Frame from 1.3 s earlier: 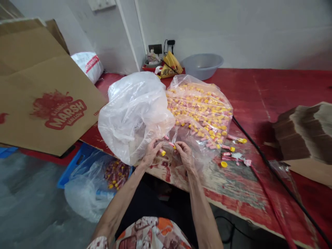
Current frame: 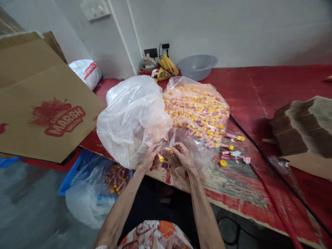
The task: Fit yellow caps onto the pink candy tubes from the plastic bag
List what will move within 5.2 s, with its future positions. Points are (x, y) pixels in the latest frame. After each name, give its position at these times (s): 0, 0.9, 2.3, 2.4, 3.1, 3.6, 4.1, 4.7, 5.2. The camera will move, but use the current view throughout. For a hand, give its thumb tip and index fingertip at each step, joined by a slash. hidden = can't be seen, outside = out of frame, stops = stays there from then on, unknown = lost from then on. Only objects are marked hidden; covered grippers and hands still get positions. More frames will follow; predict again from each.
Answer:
pink candy tube with yellow cap: (160, 157) (162, 160) hidden hidden hidden hidden (168, 158) stops
left hand: (163, 146)/(163, 147) (167, 148)/(164, 149) (172, 154)/(173, 152) (173, 154)/(172, 153) (172, 153)/(171, 152) (171, 153)/(171, 152) stops
right hand: (170, 147)/(173, 148) (180, 145)/(178, 144) (180, 146)/(177, 145) stops

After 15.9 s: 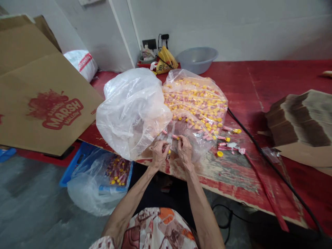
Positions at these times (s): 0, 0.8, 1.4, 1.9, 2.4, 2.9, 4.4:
left hand: (168, 145)/(168, 145) (168, 145)/(168, 145) (168, 145)/(168, 146) (168, 145)/(168, 146) (168, 144)/(168, 143) (172, 148)/(175, 143) (168, 146)/(169, 138)

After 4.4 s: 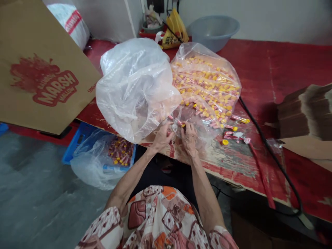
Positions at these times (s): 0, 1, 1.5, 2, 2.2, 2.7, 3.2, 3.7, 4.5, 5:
pink candy tube with yellow cap: hidden hidden hidden hidden (192, 115) (181, 123) stops
left hand: (173, 132)/(175, 123) (131, 144)/(130, 138) (177, 125)/(178, 124) (180, 131)/(181, 131) (180, 132)/(180, 132) (164, 139)/(164, 139) (120, 118)/(102, 111) (121, 94)/(117, 89) (145, 92)/(139, 87) (146, 112)/(144, 106)
right hand: (183, 128)/(180, 124) (183, 125)/(183, 124) (189, 125)/(188, 120) (199, 113)/(195, 113) (194, 117)/(193, 116) (181, 126)/(181, 125) (182, 125)/(181, 126) stops

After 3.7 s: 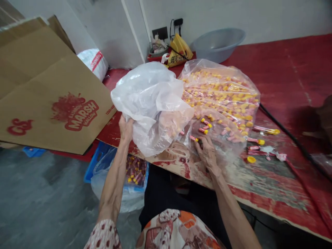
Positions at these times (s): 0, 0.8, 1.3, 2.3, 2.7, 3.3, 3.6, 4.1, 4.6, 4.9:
pink candy tube with yellow cap: (194, 138) (194, 138) (194, 138) (185, 150) (188, 154) hidden hidden hidden hidden hidden
small bunch of pink candy tubes: hidden hidden hidden hidden hidden hidden hidden (205, 129) (198, 141) (194, 150)
left hand: (133, 115)/(130, 110) (154, 109)/(149, 104) (157, 129)/(155, 122) (174, 143)/(175, 142) (188, 152)/(189, 152) (187, 152)/(190, 150) (192, 156)/(196, 154) (193, 157)/(197, 152) (194, 159)/(199, 155) (183, 160)/(189, 156)
right hand: (196, 140)/(194, 139) (197, 140)/(194, 139) (197, 139)/(195, 141) (187, 152)/(187, 154) (194, 156)/(190, 154) (208, 156)/(203, 154) (211, 153)/(209, 145) (203, 129)/(201, 129) unknown

